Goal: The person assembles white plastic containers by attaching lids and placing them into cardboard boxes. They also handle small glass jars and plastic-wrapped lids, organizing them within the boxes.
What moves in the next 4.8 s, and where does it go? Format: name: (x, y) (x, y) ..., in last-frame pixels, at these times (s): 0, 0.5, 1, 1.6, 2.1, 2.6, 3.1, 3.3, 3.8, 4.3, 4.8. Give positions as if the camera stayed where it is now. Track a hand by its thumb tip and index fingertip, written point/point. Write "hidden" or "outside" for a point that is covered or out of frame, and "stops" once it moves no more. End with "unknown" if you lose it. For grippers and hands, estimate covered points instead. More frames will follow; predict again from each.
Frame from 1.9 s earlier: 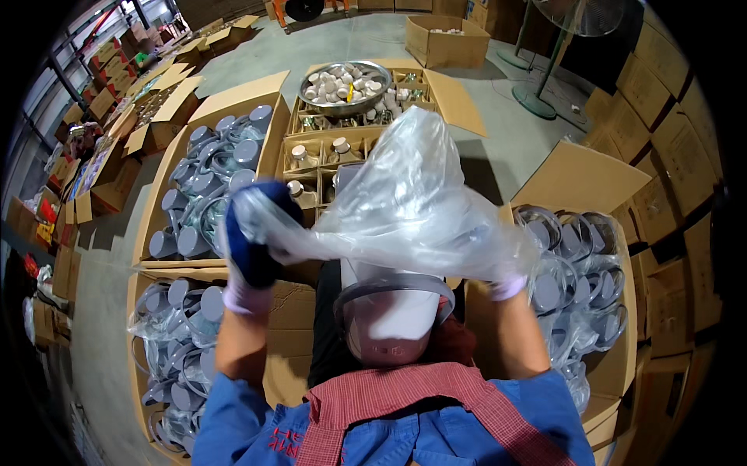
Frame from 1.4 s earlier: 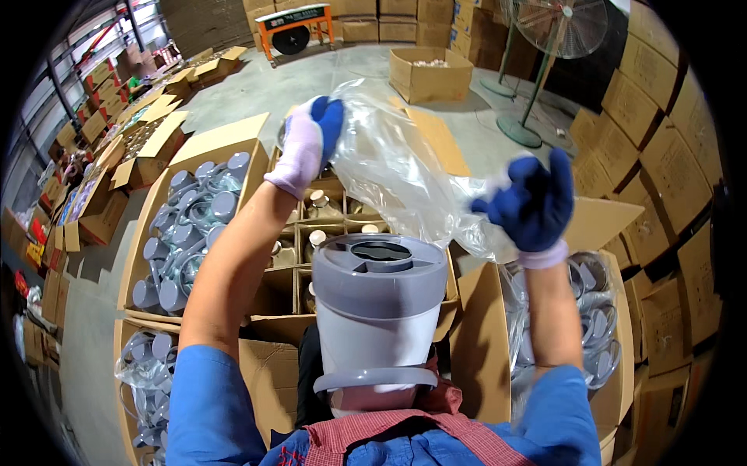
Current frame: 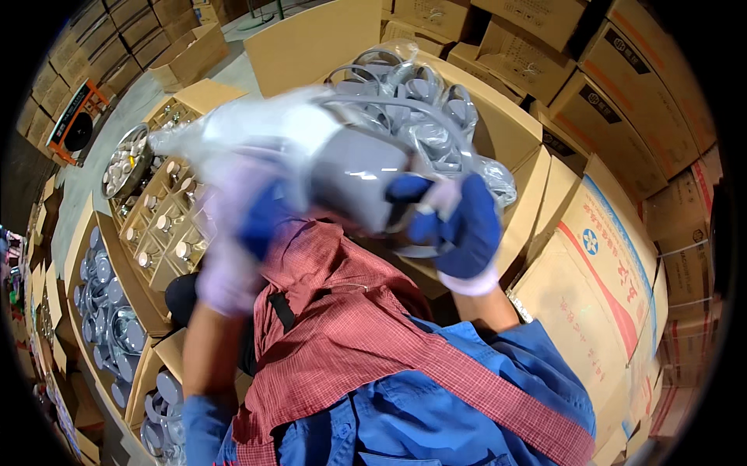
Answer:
white thermos with gray handle: (306, 161) (518, 128) (493, 172) hidden hidden hidden hidden hidden hidden hidden hidden
clear plastic bag: (239, 134) (512, 125) (491, 177) hidden hidden hidden hidden hidden hidden hidden hidden
white thermos with gray handle: hidden hidden (463, 118) (376, 20) (236, 213) (207, 220) (216, 242) (208, 216) (204, 222) stops
gray thermos base cap: hidden hidden hidden (292, 53) (185, 150) (182, 168) (191, 148) (194, 140) (212, 191) (204, 189) (196, 186)
silvered glass flask liner: (141, 263) (141, 263) (141, 263) (141, 263) (141, 263) (141, 263) (141, 263) (141, 263) (142, 252) (84, 176) (155, 192)
left hand: (265, 218)/(276, 194) (290, 221)/(288, 205) (298, 235)/(293, 218) (230, 150)/(233, 139) (164, 209)/(162, 195) (123, 177)/(132, 155) (138, 156)/(130, 134) (126, 157)/(123, 140) (143, 254)/(132, 248) (82, 159)/(73, 135) (138, 182)/(144, 167)
right hand: (450, 188)/(418, 208) (572, 113)/(560, 123) (473, 106)/(485, 102) outside (175, 145)/(173, 148) (164, 124)/(162, 156) (171, 123)/(170, 128) (179, 103)/(166, 126) (203, 151)/(202, 152) (132, 120)/(126, 129) (194, 203)/(178, 193)

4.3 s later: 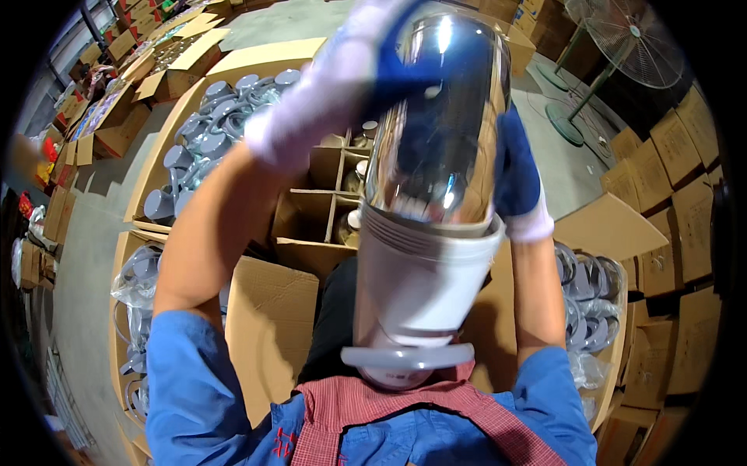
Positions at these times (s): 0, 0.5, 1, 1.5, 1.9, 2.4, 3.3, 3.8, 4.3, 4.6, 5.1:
white thermos with gray handle: (414, 291) (414, 291) (414, 291) (422, 365) (414, 329) (417, 299) (414, 302) (468, 298) (401, 295) (390, 297) (497, 390)
gray thermos base cap: (430, 189) (428, 180) (418, 136) (456, 250) (440, 236) (441, 214) (422, 199) (450, 211) (382, 220) (389, 224) hidden
silvered glass flask liner: (434, 134) (447, 235) (447, 235) hidden hidden hidden hidden hidden hidden hidden hidden
clear plastic bag: hidden hidden hidden hidden hidden hidden (626, 322) (618, 317) (496, 191) (418, 225) (518, 331)
left hand: (454, 103)/(469, 41) (438, 185)/(450, 164) (412, 173)/(420, 132) (470, 231)/(475, 187) (448, 278)/(453, 203) (414, 181)/(425, 148) (369, 185)/(381, 156) (439, 124)/(451, 118) (320, 155)/(343, 153) (323, 336)/(335, 321) (422, 301)/(437, 295)
right hand: (509, 126)/(481, 104) (415, 196)/(413, 168) (558, 162)/(506, 151) (540, 245)/(517, 163) (476, 294)/(503, 192) (552, 190)/(492, 171) (607, 293)/(594, 272) (605, 285)/(605, 283) (482, 218)/(490, 194) (441, 344)/(452, 305) outside/(480, 455)

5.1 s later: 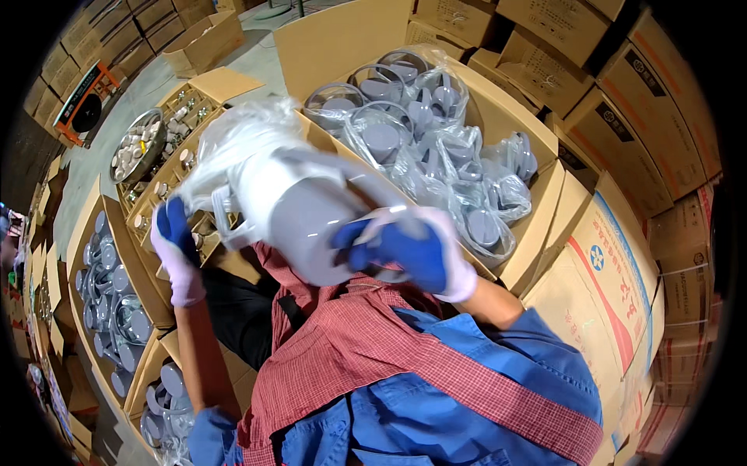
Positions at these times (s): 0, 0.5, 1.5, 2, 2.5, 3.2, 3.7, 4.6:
white thermos with gray handle: (292, 198) (519, 120) (467, 100) hidden hidden hidden hidden hidden
clear plastic bag: (239, 157) (503, 115) (460, 102) hidden hidden hidden hidden hidden
white thermos with gray handle: hidden hidden (425, 8) (231, 227) (157, 225) (186, 217) (186, 223) (192, 211)
gray thermos base cap: hidden hidden hidden (172, 166) (152, 158) (170, 175) (183, 172) hidden
clear plastic bag: hidden hidden (393, 18) (230, 151) (133, 120) (231, 335) stops
silvered glass flask liner: hidden hidden hidden hidden (154, 254) hidden hidden (135, 141)
left hand: (187, 220)/(200, 209) (262, 219)/(263, 201) (264, 181)/(264, 167) (196, 174)/(176, 159) (87, 177)/(97, 163) (127, 184)/(131, 158) (139, 186)/(145, 171) (124, 128)/(112, 94)
right hand: (379, 255)/(364, 251) (570, 115)/(565, 122) outside (345, 292)/(321, 309) (154, 114)/(154, 114) (180, 139)/(177, 151) (198, 92)/(187, 119) (174, 108)/(162, 127)

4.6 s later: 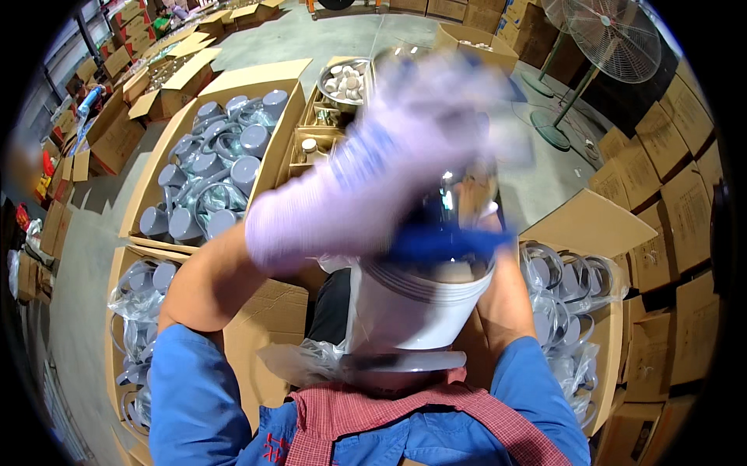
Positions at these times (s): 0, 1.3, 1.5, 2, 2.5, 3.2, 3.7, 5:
white thermos with gray handle: (409, 315) (409, 315) (415, 319) (416, 321) (391, 315) (384, 320) (389, 326) (394, 295)
gray thermos base cap: hidden (406, 132) (445, 233) (447, 229) (409, 237) (400, 240) (423, 246) (406, 222)
clear plastic bag: (303, 361) (303, 361) (303, 361) (303, 361) (303, 361) (303, 361) (303, 361) (318, 150)
silvered glass flask liner: (444, 186) (420, 239) hidden hidden hidden hidden hidden hidden
left hand: (449, 155)/(492, 112) (383, 204)/(401, 131) (408, 284)/(431, 225) (429, 290)/(428, 221) (367, 201)/(393, 183) (362, 198)/(387, 188) (449, 235)/(452, 205) (348, 61)/(358, 66)
right hand: (466, 145)/(433, 135) (517, 145)/(468, 137) (498, 175)/(430, 187) (454, 297)/(473, 208) (505, 193)/(451, 189) (521, 187)/(454, 181) (510, 169)/(455, 180) (458, 142)/(464, 128)

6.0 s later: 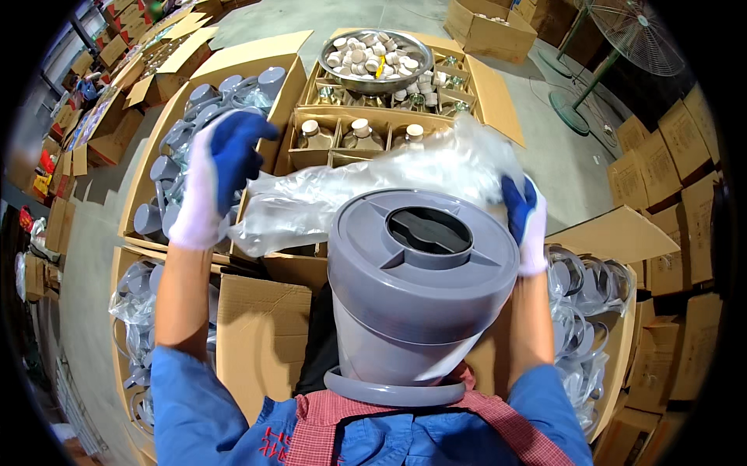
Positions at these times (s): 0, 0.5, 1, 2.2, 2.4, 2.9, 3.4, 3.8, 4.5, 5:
white thermos with gray handle: (403, 338) (403, 338) (417, 331) (628, 351) (630, 332) (597, 331) hidden hidden hidden hidden
gray thermos base cap: (423, 256) (423, 256) (467, 244) hidden hidden hidden hidden hidden hidden hidden
clear plastic bag: (373, 181) (366, 205) (386, 247) (626, 356) (629, 335) (597, 325) hidden hidden hidden hidden
white thermos with gray handle: hidden hidden hidden hidden hidden (609, 284) (654, 310) (538, 316) (407, 299) (407, 333)
clear plastic bag: hidden hidden hidden hidden hidden hidden (659, 316) (554, 333) (438, 299) (375, 119)
left hand: (268, 117)/(282, 126) (282, 206)/(282, 182) (320, 360)/(327, 343) (443, 351)/(456, 325) (442, 359)/(456, 331) (444, 371)/(454, 343) (455, 341)/(472, 323) (484, 157)/(492, 159) (465, 249)/(468, 190) (318, 148)/(338, 126)
right hand: (490, 175)/(484, 169) (501, 239)/(501, 242) (426, 437)/(414, 416) (662, 367)/(668, 347) (677, 348)/(677, 335) (629, 289)/(638, 276) (690, 330)/(687, 333) outside/(554, 464) (415, 454)/(404, 439) (549, 255)/(525, 210)

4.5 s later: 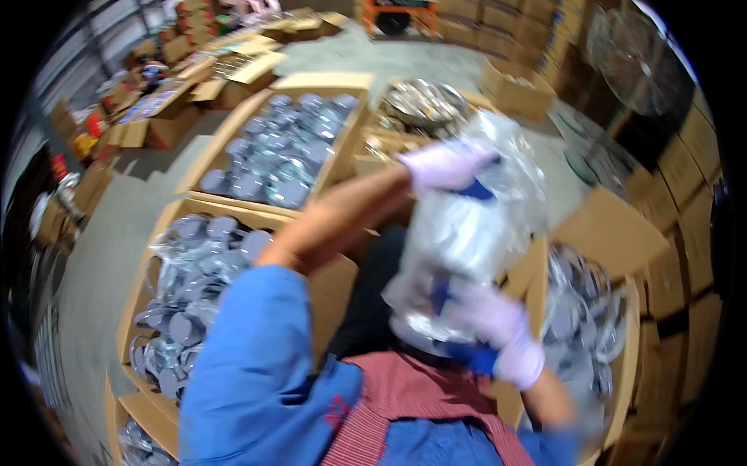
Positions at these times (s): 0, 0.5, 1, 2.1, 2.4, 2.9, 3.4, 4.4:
white thermos with gray handle: (455, 250) (459, 255) (449, 260) (466, 267) (466, 267) (466, 267) (466, 267) (459, 280)
gray thermos base cap: hidden (481, 164) (468, 184) (484, 171) (464, 202) (467, 196) (470, 189) (498, 166)
clear plastic bag: (484, 210) (449, 121) (391, 303) (391, 303) (391, 303) (391, 303) (391, 303) hidden
silvered glass flask liner: (384, 148) (384, 148) (384, 148) (384, 148) (391, 156) (480, 105) (481, 192) hidden
left hand: (498, 185)/(499, 157) (420, 124)/(430, 119) (403, 229)/(412, 216) (436, 115)/(440, 110) (386, 156)/(385, 143) (466, 129)/(480, 92) (478, 190)/(497, 184) (481, 153)/(482, 150)
right hand: (470, 336)/(466, 302) (534, 148)/(521, 133) (498, 170)/(488, 176) (518, 144)/(496, 146) (493, 189)/(487, 189) (520, 111)/(487, 104) (475, 192)/(473, 181) (527, 145)/(486, 155)

